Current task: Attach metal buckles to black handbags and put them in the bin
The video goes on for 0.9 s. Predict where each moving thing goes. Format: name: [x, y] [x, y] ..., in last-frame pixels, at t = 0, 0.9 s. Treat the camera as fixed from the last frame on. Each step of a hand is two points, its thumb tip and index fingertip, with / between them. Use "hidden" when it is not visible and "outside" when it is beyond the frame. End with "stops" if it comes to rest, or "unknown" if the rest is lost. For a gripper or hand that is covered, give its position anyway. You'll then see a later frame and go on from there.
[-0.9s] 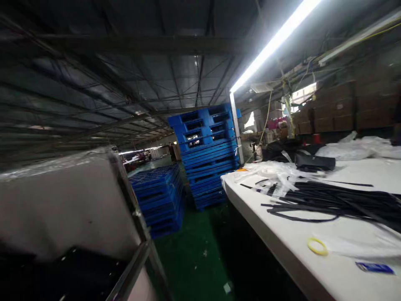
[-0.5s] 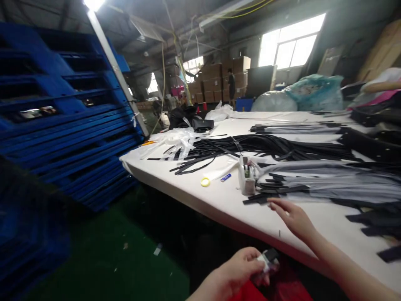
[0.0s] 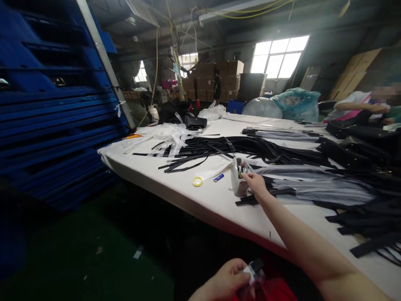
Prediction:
rolled strap in clear wrap: [254, 277] [246, 238]
left hand: [253, 274]/[249, 276] [247, 251]/[249, 245]
right hand: [242, 176]/[242, 180] [248, 245]/[253, 257]

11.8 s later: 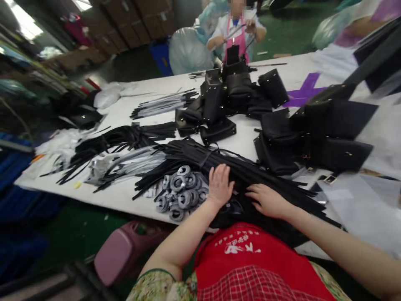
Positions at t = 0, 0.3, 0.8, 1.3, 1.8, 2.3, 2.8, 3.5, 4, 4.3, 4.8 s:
black cloth bag: [254, 216] [252, 203] [240, 196] [240, 196] [240, 196] [240, 196] [228, 198] [210, 200] stops
bunch of gray rolled straps: hidden hidden [186, 201] [195, 197] [189, 191] [243, 196] [243, 201] [243, 201] hidden hidden hidden
bunch of gray rolled straps: hidden hidden hidden hidden hidden hidden hidden [203, 188] [187, 192] [190, 190] [197, 187]
bunch of gray rolled straps: hidden hidden hidden hidden hidden hidden hidden [170, 219] [171, 202] stops
left hand: [230, 183]/[228, 170] [224, 201]/[223, 186] [172, 208]/[161, 213] [188, 194]/[189, 198] [187, 194]/[183, 189] unknown
right hand: [258, 204]/[248, 195] [253, 185]/[249, 178] unknown

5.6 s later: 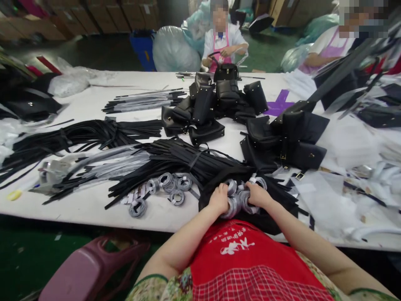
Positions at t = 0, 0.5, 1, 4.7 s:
black cloth bag: [244, 199] [254, 204] [233, 207] [252, 206]
left hand: [225, 204]/[228, 188] [209, 200]/[209, 195] [186, 202]/[182, 197] [178, 193]/[170, 186]

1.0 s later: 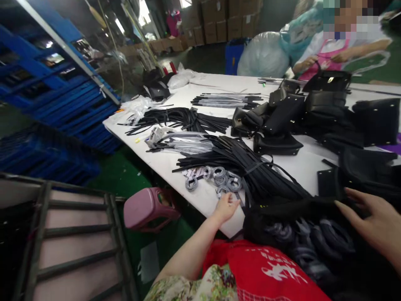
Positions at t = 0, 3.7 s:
black cloth bag: [307, 242] [325, 257]
left hand: [236, 202]/[233, 195] [226, 189]/[221, 179]
right hand: [318, 198]/[322, 186] outside

